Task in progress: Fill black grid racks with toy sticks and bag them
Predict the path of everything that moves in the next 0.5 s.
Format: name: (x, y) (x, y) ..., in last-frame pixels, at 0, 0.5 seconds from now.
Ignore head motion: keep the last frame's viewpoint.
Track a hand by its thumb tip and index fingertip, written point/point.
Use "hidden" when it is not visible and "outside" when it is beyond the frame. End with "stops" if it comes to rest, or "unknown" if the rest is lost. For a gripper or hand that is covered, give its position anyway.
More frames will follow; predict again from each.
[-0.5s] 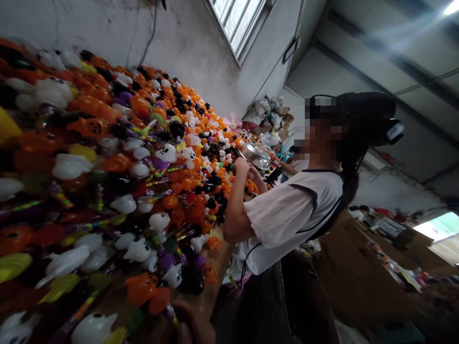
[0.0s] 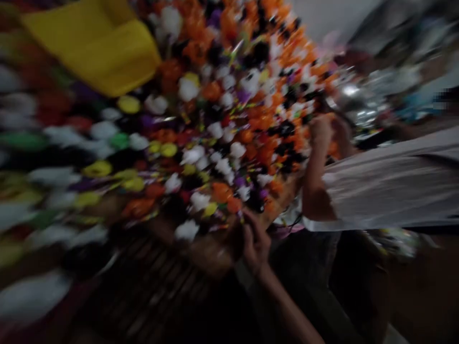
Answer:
orange pumpkin toy stick: (228, 200) (185, 257)
right hand: (247, 228)/(239, 215) (219, 269)/(206, 256)

